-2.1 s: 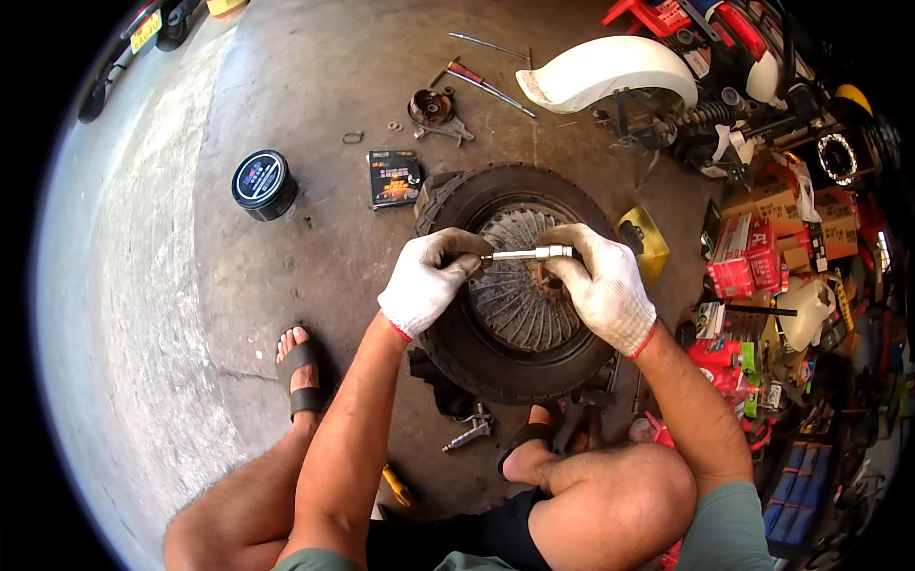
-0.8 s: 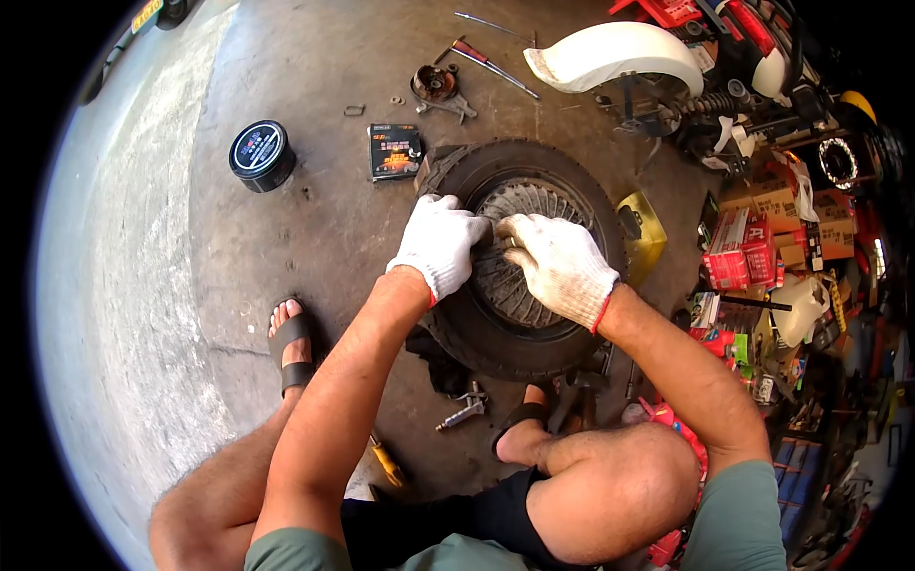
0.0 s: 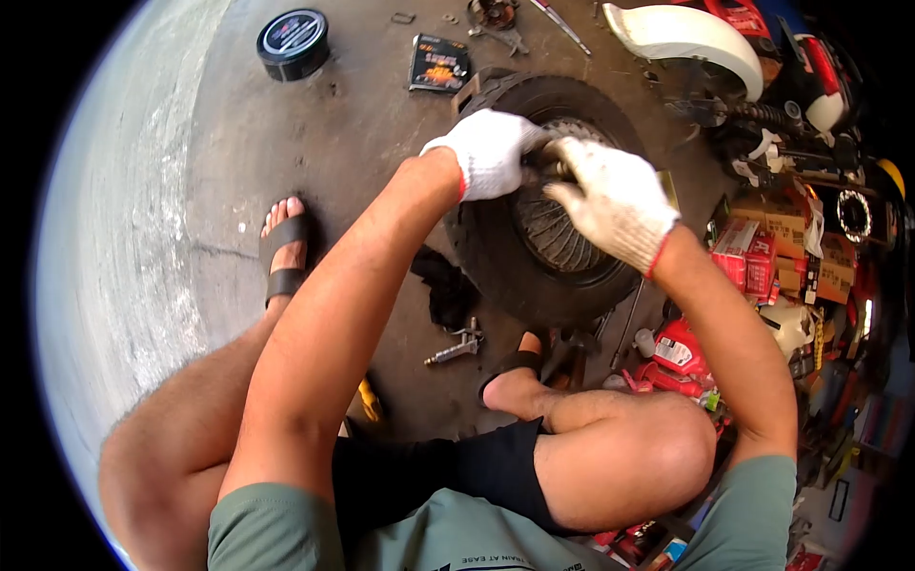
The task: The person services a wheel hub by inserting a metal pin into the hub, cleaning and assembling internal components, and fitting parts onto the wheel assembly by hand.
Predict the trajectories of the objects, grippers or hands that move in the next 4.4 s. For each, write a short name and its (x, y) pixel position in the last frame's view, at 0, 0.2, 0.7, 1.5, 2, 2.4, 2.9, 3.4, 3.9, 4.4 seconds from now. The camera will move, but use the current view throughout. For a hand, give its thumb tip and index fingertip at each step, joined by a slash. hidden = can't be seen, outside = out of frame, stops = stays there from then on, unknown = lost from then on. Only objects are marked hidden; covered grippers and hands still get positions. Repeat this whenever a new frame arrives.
silver socket bit with long shaft: (552, 168) (559, 165) (554, 167) (559, 168) (555, 166) (555, 169) (551, 165) (552, 169) (550, 172) (597, 135)
left hand: (531, 177)/(543, 154) (532, 177)/(542, 147) (531, 180)/(540, 144) (537, 181)/(541, 145) (538, 179)/(538, 142) (538, 180)/(537, 143) (537, 179)/(543, 146) (535, 179)/(538, 150) (534, 178)/(540, 150) (514, 118)/(534, 111)
right hand: (561, 180)/(557, 154) (569, 173)/(577, 160) (548, 173)/(568, 155) (558, 178)/(580, 160) (551, 175)/(575, 155) (558, 170)/(581, 158) (555, 177)/(571, 158) (552, 167)/(580, 160) (556, 184)/(567, 160) (630, 135)/(636, 136)

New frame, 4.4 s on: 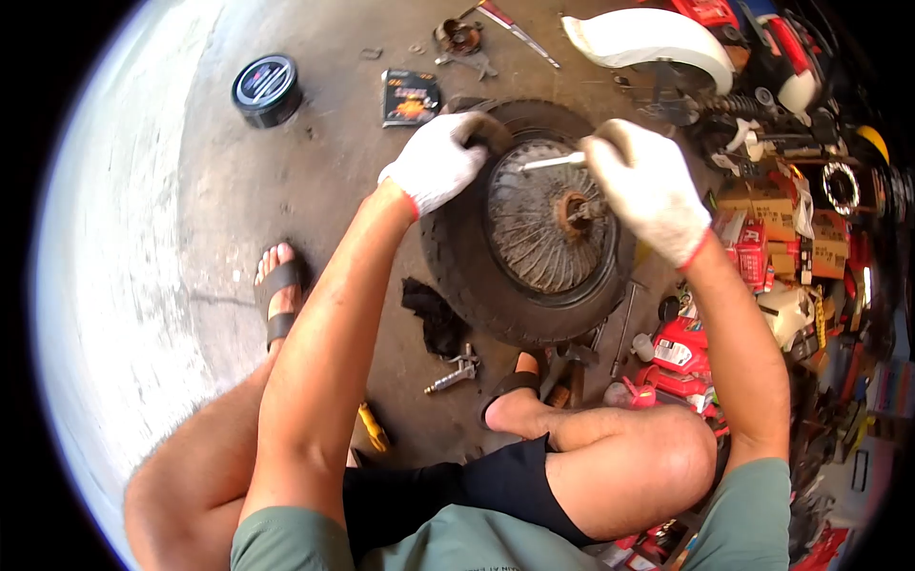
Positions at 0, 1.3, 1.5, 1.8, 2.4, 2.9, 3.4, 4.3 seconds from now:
silver socket bit with long shaft: (558, 161) (628, 231) (626, 233) (622, 234) (620, 233) (611, 229) (604, 229) (620, 232)
black motor cable: hidden (587, 296) (587, 296) (587, 296) (587, 292) (578, 270) (587, 248) (561, 315)
dark steel motor axle: (582, 211) (582, 211) (582, 211) (582, 211) (584, 211) (575, 209) (570, 208) (562, 207)
left hand: (479, 152)/(498, 141) (623, 175)/(633, 181) (608, 166)/(620, 169) (610, 207)/(614, 200) (597, 222)/(581, 216) (592, 225)/(565, 234) (578, 233)/(568, 226) (575, 224)/(556, 219)
right hand: (590, 157)/(598, 156) (630, 240)/(632, 238) (632, 241)/(633, 240) (624, 242)/(627, 241) (621, 248)/(622, 247) (611, 243)/(611, 242) (604, 240)/(606, 237) (623, 242)/(624, 239)

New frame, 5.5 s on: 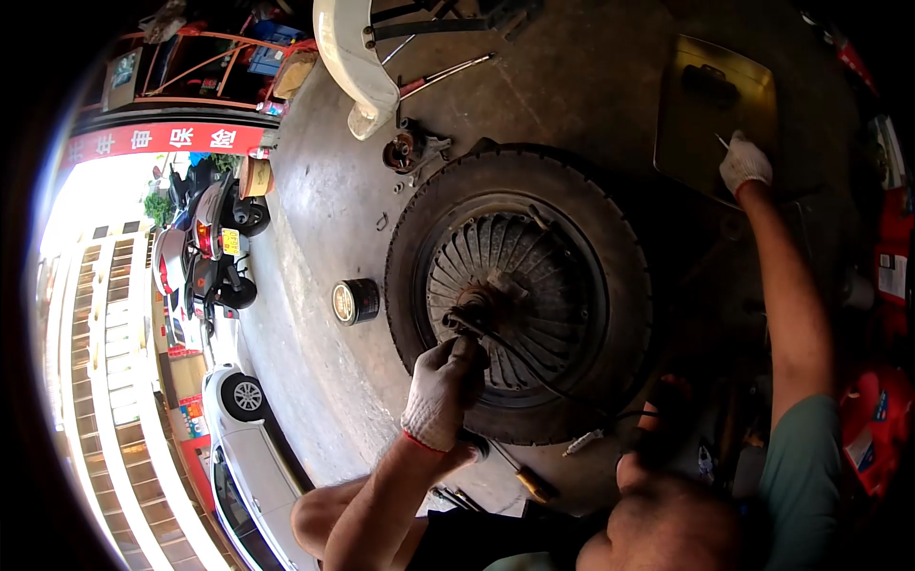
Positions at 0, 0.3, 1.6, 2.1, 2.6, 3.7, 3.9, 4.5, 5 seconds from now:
silver socket bit with long shaft: (723, 141) (726, 143) (748, 148) (746, 158) (753, 156) (725, 242) (725, 246) (787, 268) (749, 267)
black motor cable: (565, 395) (562, 393) (555, 388) (557, 263) (552, 157) (531, 155) (535, 151) (555, 141) (584, 140)
dark steel motor axle: (462, 317) (465, 314) (459, 325) (459, 321) (453, 315) (457, 314) (461, 310) (450, 304) (447, 301)
left hand: (469, 334)/(483, 356) (475, 339)/(494, 353) (478, 366)/(483, 316) (514, 358)/(490, 307) (490, 288)/(456, 277) (500, 319)/(485, 288) (501, 296)/(483, 276) (492, 301)/(456, 281) (488, 302)/(459, 280)
right hand: (733, 154)/(737, 145) (739, 160)/(739, 148) (742, 161)/(739, 154) (737, 170)/(738, 167) (743, 165)/(741, 158) (723, 247)/(722, 240) (720, 254)/(718, 252) (771, 269)/(767, 266) (749, 274)/(756, 261)

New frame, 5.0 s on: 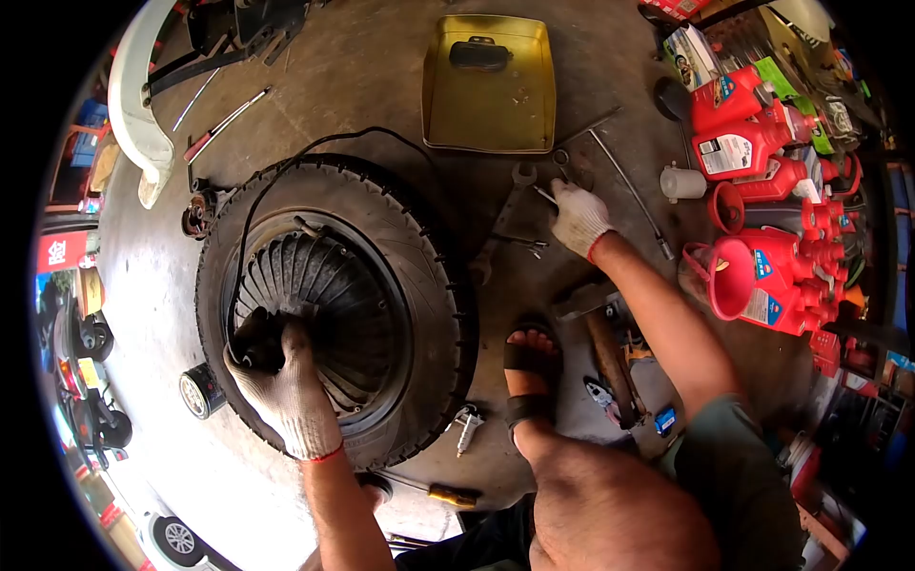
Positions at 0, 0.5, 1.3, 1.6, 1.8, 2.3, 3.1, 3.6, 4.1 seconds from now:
silver socket bit with long shaft: (548, 197) (533, 199) (545, 216) stops
black motor cable: (336, 136) (336, 136) (341, 141) (347, 143) (342, 145) (340, 147) (330, 144) (308, 147) (337, 144)
dark steel motor axle: (257, 347) (253, 347) (260, 347) (260, 347) (260, 347) (260, 347) (260, 347) (260, 347) (276, 345)
left hand: (286, 329)/(254, 317) (286, 329)/(253, 317) (535, 325)/(527, 321) (519, 338)/(515, 324) (501, 346)/(496, 336) (482, 357)/(474, 341) (505, 414)/(503, 390) (290, 420)/(265, 394) (299, 322)/(235, 341)
right hand: (555, 209)/(558, 194) (531, 226)/(536, 209) (519, 320)/(511, 308) (534, 315)/(524, 310) (541, 294)/(538, 285) (550, 279)/(542, 280) (543, 251)/(539, 230) (559, 231)/(558, 213) (550, 233)/(550, 216)

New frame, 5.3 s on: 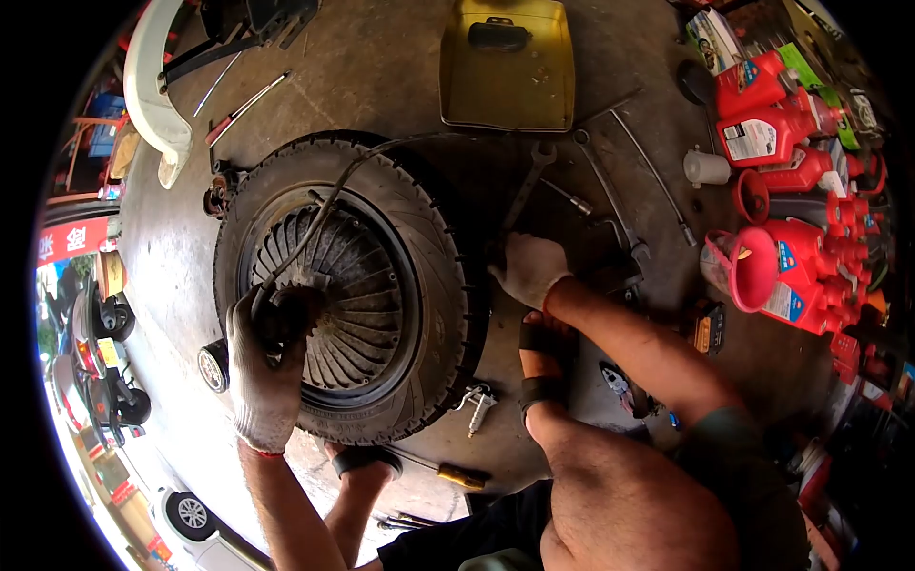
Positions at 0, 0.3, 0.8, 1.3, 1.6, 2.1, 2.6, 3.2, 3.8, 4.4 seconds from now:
black motor cable: (400, 141) (407, 110) (428, 75) (433, 84) (426, 89) (414, 103) (418, 98) (418, 107) (418, 114) (412, 125)
left hand: (294, 339)/(267, 287) (279, 376)/(238, 333) (544, 309)/(542, 290) (548, 321)/(539, 310) (548, 326)/(542, 313) (550, 336)/(537, 319) (547, 331)/(548, 314) (542, 330)/(525, 311) (532, 333)/(530, 325) (508, 334)/(505, 323)
right hand: (494, 263)/(512, 256) (508, 256)/(508, 243) (564, 300)/(553, 285) (563, 314)/(549, 291) (558, 319)/(553, 301) (555, 313)/(547, 297) (567, 300)/(556, 294) (559, 305)/(550, 302) (564, 301)/(557, 284) (548, 302)/(549, 305)

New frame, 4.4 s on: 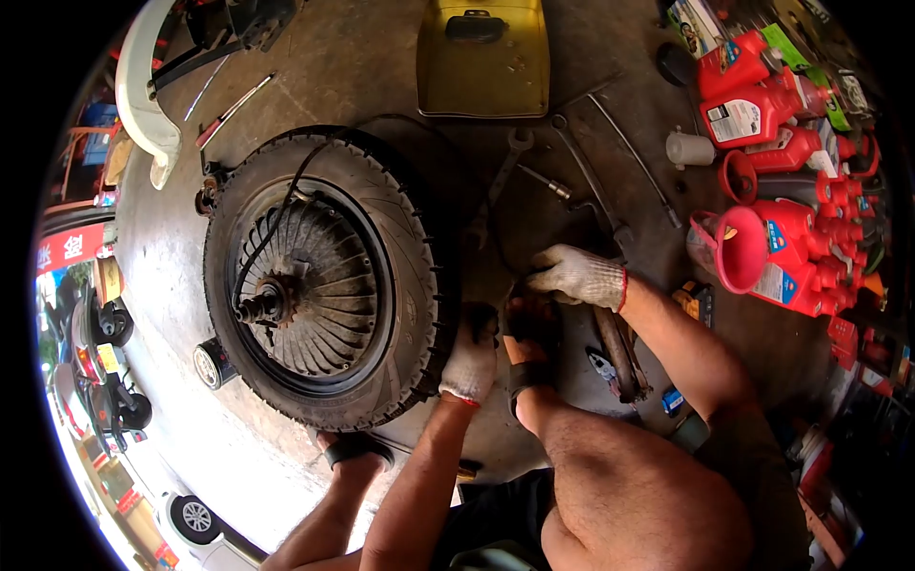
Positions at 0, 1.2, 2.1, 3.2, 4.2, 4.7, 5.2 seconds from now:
black motor cable: (386, 117) (325, 128) (397, 176) (300, 120) (322, 126) (297, 125) (299, 125)
dark steel motor axle: (259, 305) (255, 311) (252, 316) (241, 299) (241, 305) (241, 297) (244, 291)
left hand: (487, 318)/(485, 307) (274, 333)/(254, 309) (263, 320)/(236, 295) (280, 272)/(237, 281) (277, 310)/(259, 290) (266, 267)/(243, 275) (269, 278)/(236, 265)
right hand: (525, 285)/(527, 288) (513, 245)/(510, 233) (521, 241)/(517, 230) (522, 215)/(521, 212) (508, 227)/(502, 219) (507, 216)/(507, 207) (494, 205)/(494, 195)

